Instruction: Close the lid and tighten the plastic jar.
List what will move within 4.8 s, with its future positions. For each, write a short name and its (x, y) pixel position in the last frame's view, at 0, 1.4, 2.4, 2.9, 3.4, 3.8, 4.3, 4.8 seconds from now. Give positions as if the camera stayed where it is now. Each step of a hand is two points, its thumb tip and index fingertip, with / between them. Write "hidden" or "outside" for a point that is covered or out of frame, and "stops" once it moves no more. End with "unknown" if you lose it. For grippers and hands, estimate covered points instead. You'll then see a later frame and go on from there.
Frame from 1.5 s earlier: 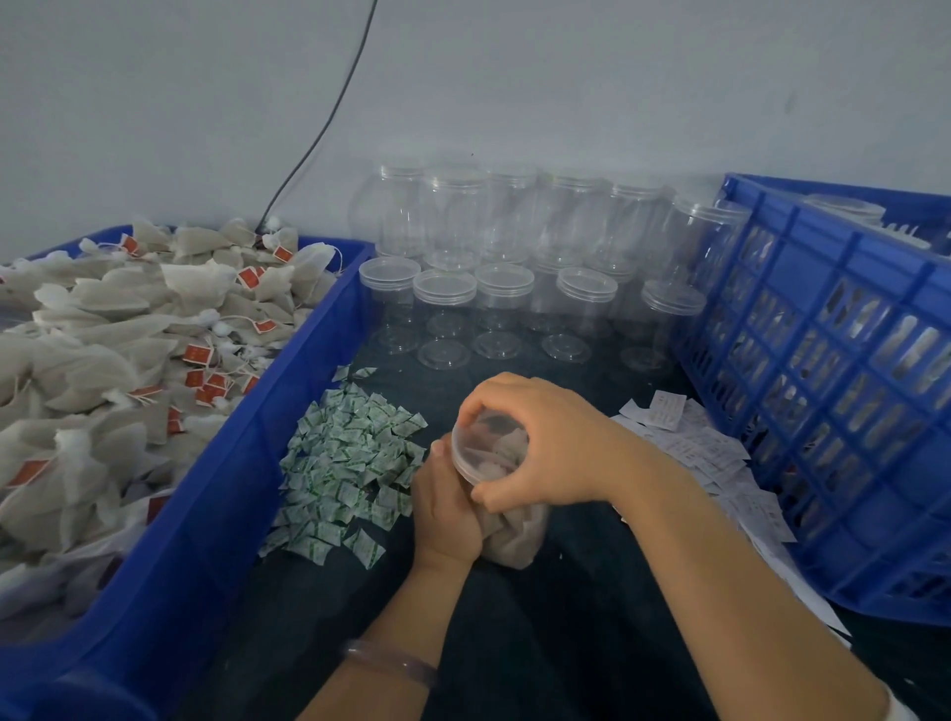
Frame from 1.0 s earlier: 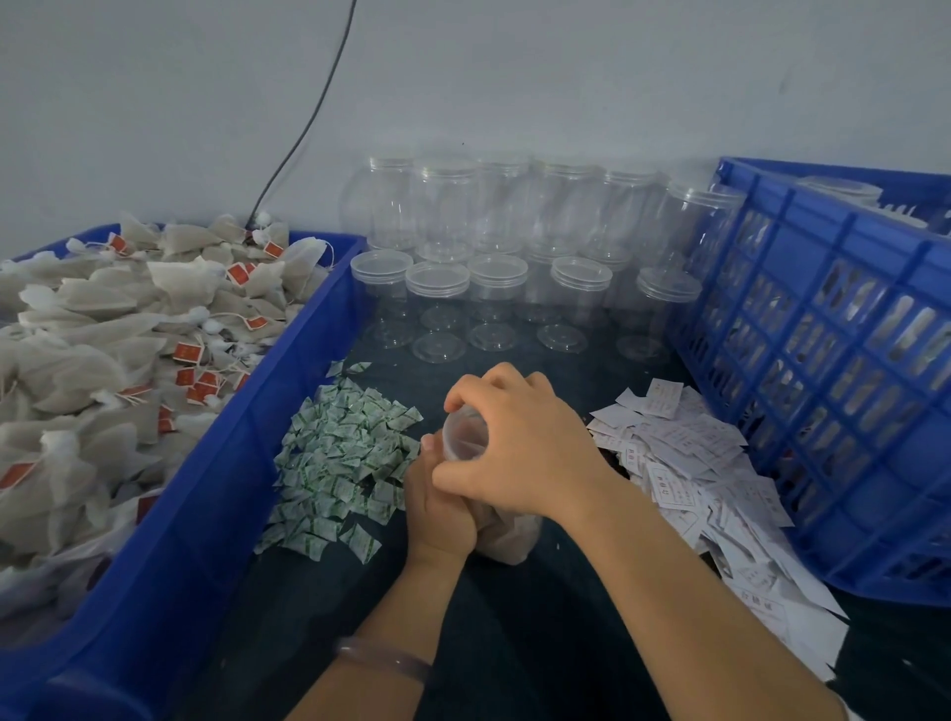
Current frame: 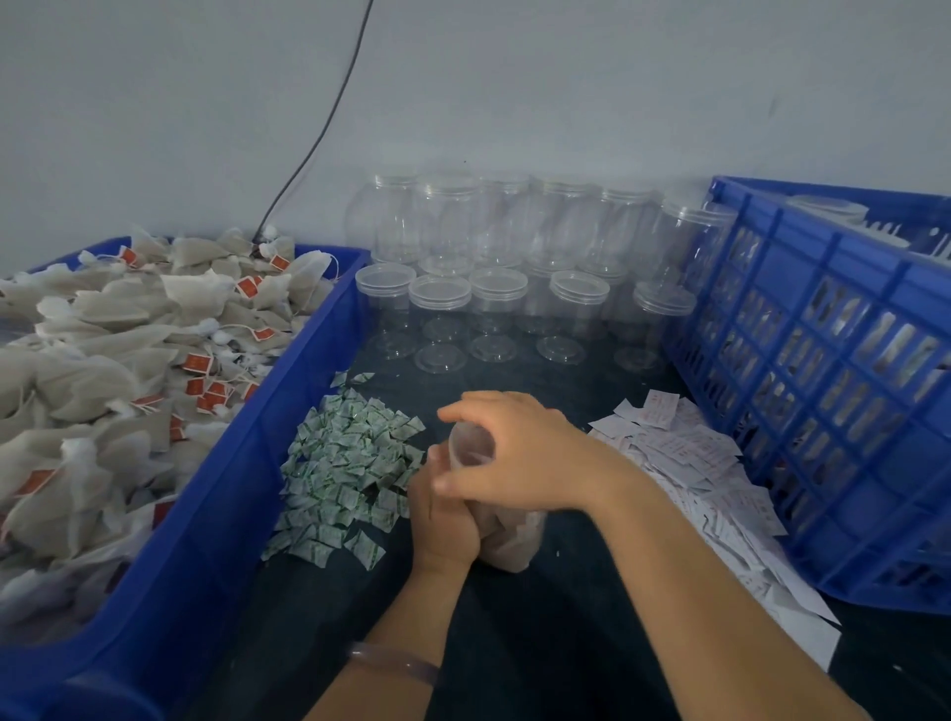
right hand: (428, 476)/(431, 407) (481, 526)/(449, 395) (442, 484)/(456, 384) (436, 494)/(441, 388) (440, 481)/(433, 389) (443, 472)/(436, 397) (432, 453)/(452, 400) (433, 457)/(443, 397)

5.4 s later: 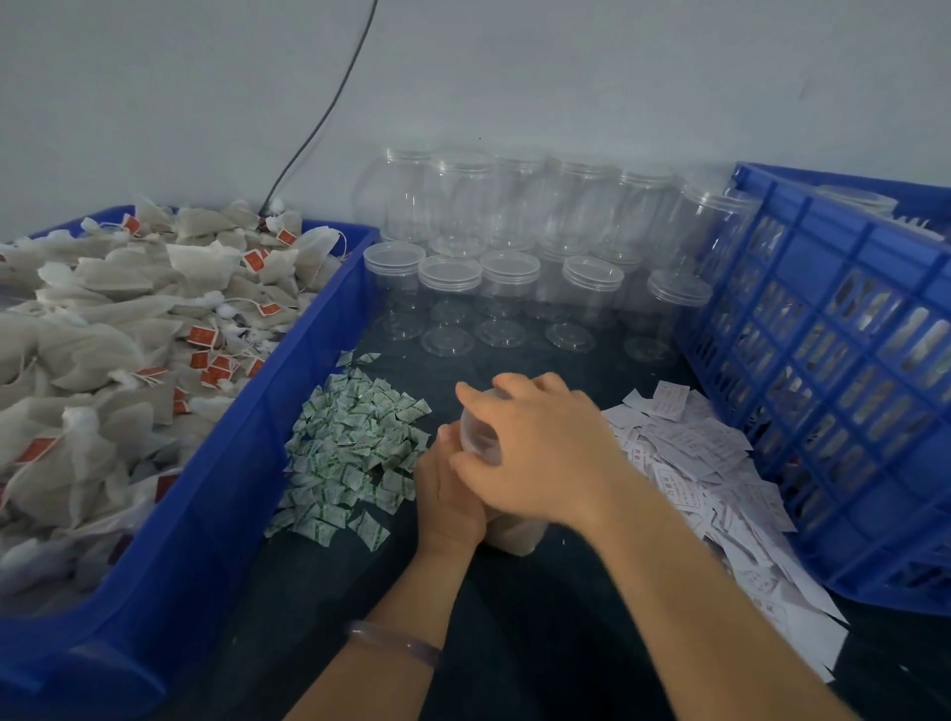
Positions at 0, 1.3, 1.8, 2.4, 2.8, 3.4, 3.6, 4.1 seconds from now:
clear plastic jar filled with tea bags: (510, 523) (506, 506) (510, 519) (508, 523) (510, 526) (499, 530) (487, 484) (861, 309)
clear plastic lid: (483, 430) (508, 429) (495, 429) (492, 430) (492, 431) (486, 433) (496, 430) (922, 211)
left hand: (459, 424)/(483, 450) (446, 422)/(496, 437) (445, 420)/(494, 438) (451, 421)/(496, 440) (480, 430)/(480, 443) (469, 440)/(477, 436) (467, 445)/(478, 438) (761, 221)/(868, 229)
right hand: (450, 438)/(451, 372) (468, 476)/(516, 397) (438, 450)/(461, 375) (435, 442)/(466, 378) (444, 438)/(466, 382) (442, 443)/(469, 377) (437, 458)/(479, 396) (814, 277)/(919, 145)

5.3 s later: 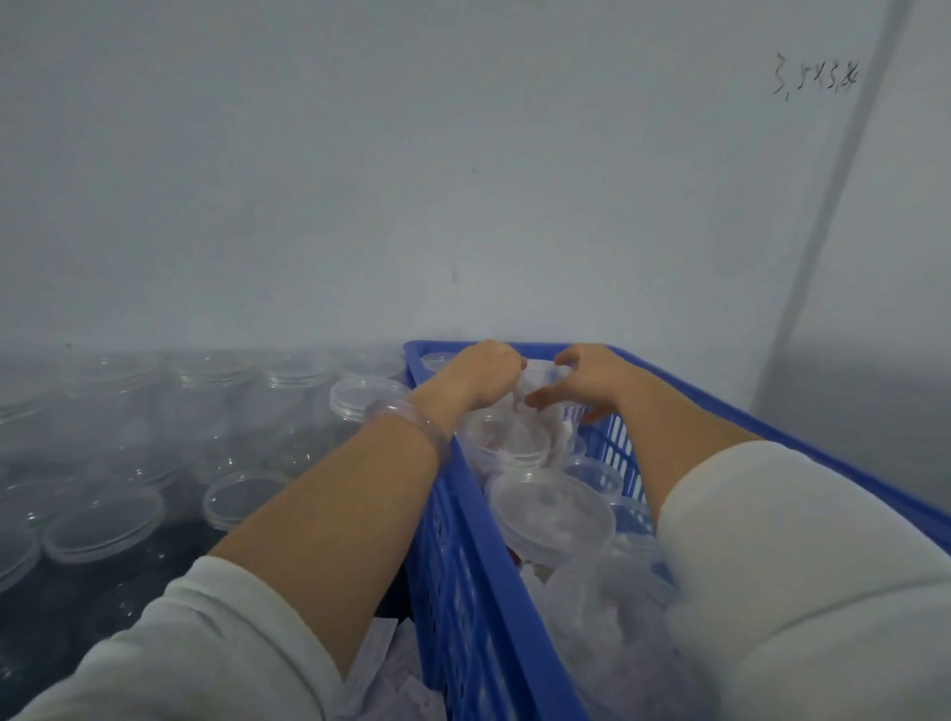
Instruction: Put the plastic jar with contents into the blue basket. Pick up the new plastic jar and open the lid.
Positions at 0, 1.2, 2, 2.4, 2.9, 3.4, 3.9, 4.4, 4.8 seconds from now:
clear plastic jar: (111, 431) (111, 431) (75, 441) (45, 493) outside outside outside outside outside
clear plastic lid: (107, 372) (107, 372) (62, 384) (11, 418) outside outside outside outside outside
left hand: (509, 360)/(512, 364) outside (44, 455)/outside outside outside outside outside outside outside
right hand: (522, 403)/(549, 363) (30, 504)/(77, 457) outside/(23, 547) outside/(38, 438) outside outside outside outside outside

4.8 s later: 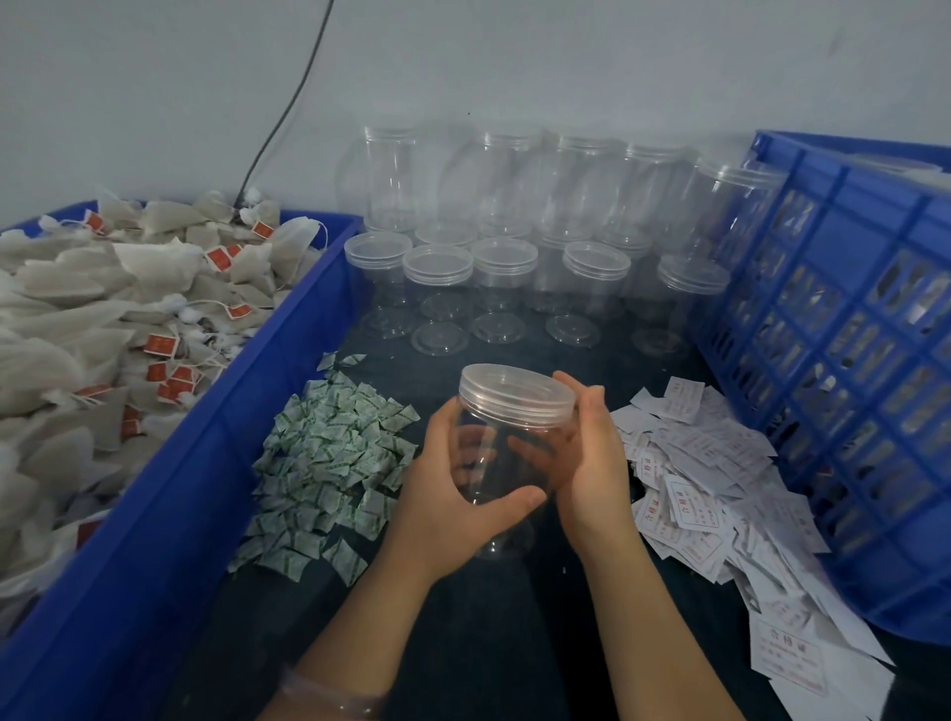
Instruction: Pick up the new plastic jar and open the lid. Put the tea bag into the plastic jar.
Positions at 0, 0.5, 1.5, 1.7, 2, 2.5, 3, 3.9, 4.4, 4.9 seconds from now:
clear plastic jar: (507, 468) (513, 469) (439, 428) (437, 430) (457, 447) (350, 362) (303, 410) (308, 442) stops
clear plastic lid: (517, 394) (529, 395) (533, 432) (522, 451) stops
white tea bag with red tag: (159, 265) (159, 265) (159, 265) (159, 265) (159, 265) (159, 265) (163, 255) (338, 428) (336, 437) (341, 443)
left hand: (539, 497)/(481, 395) (547, 504)/(491, 392) (495, 442)/(401, 367) (475, 437)/(402, 370) (445, 427)/(424, 381) (312, 280)/(292, 196) (208, 285)/(185, 254) (377, 364)/(371, 359) (156, 324)/(165, 299) (266, 238)/(275, 230)
right hand: (566, 378)/(542, 372) (517, 426)/(559, 357) (497, 448)/(570, 382) (482, 472)/(546, 395) (512, 422)/(512, 375) (294, 373)/(375, 317) (277, 477)/(357, 362) (278, 481)/(346, 364) stops

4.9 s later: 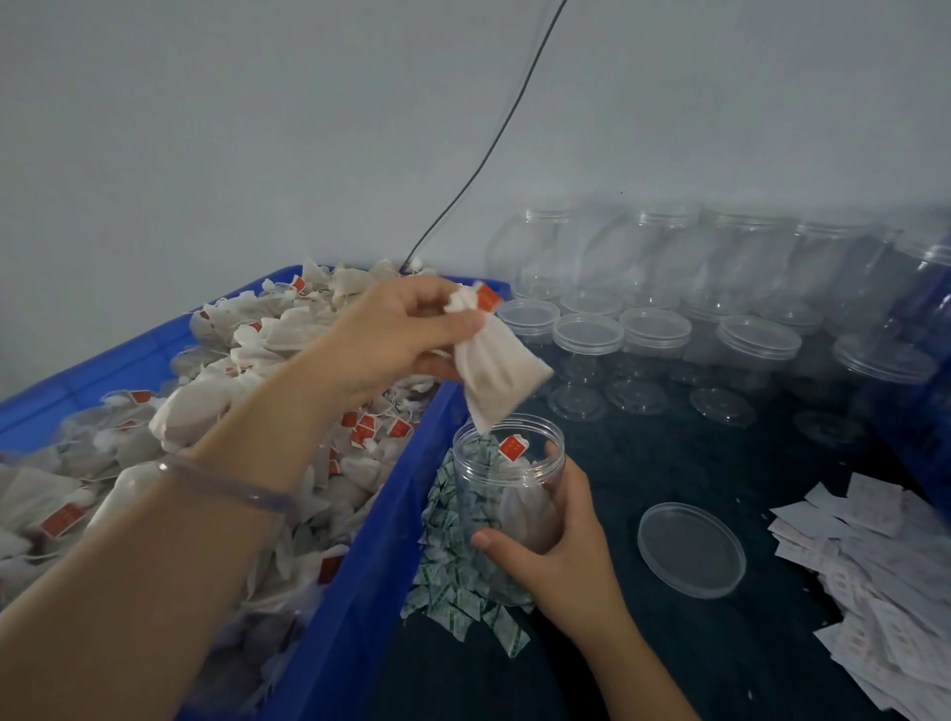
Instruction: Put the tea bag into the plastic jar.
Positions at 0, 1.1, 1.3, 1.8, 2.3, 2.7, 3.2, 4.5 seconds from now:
white tea bag with red tag: (498, 369) (496, 530) (497, 530) (496, 529) (495, 528) (493, 528) (491, 531) hidden
white tea bag with red tag: hidden hidden hidden (326, 407) (347, 386) (368, 383) (501, 447) (505, 489)
left hand: (480, 320)/(488, 313) (332, 384)/(317, 373) (320, 381)/(315, 369) (350, 381)/(314, 380) (323, 346)/(333, 344) (366, 340)/(377, 334) (501, 409)/(519, 404) (389, 417)/(376, 405)

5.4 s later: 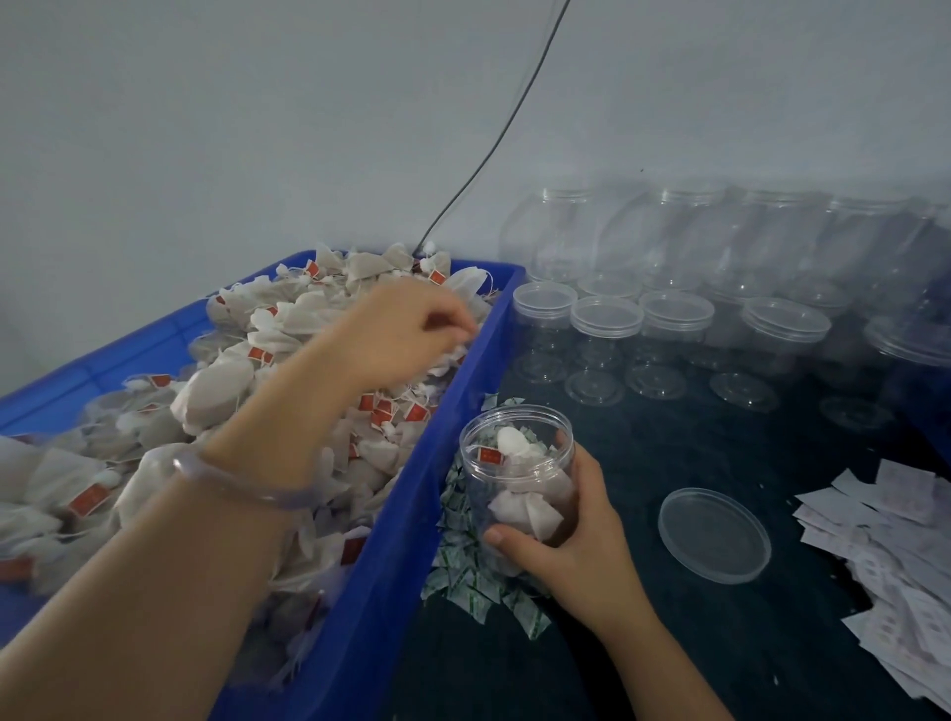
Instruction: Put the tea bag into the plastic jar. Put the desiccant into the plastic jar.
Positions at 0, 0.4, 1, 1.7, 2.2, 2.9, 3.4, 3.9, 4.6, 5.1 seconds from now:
clear plastic jar: (519, 498) (520, 498) (519, 497) (517, 496) (517, 500) (573, 481) (702, 567) (707, 550) (709, 556) (704, 558)
white tea bag with red tag: (525, 513) (526, 513) (525, 513) (524, 511) (526, 513) (577, 511) (696, 598) (697, 583) hidden hidden
white tea bag with red tag: hidden hidden hidden (409, 373) (526, 418) (557, 468) (690, 533) (690, 524) (690, 530) (700, 553)
small green desiccant packet: hidden hidden hidden hidden hidden hidden hidden hidden (539, 497) (720, 476)
left hand: (468, 333)/(485, 333) (369, 410)/(365, 396) (360, 389)/(370, 390) (401, 275)/(410, 273) (517, 298)/(531, 294) (583, 428)/(600, 421) (606, 415)/(609, 392) (577, 511)/(545, 492) (531, 502)/(539, 476) (723, 469)/(762, 453)
right hand: (479, 546)/(535, 433) (481, 544)/(537, 429) (479, 545)/(538, 430) (479, 541)/(535, 428) (481, 541)/(533, 432) (521, 520)/(599, 410) (633, 615)/(721, 509) (643, 602)/(718, 506) (637, 603)/(726, 508) (635, 588)/(718, 500)

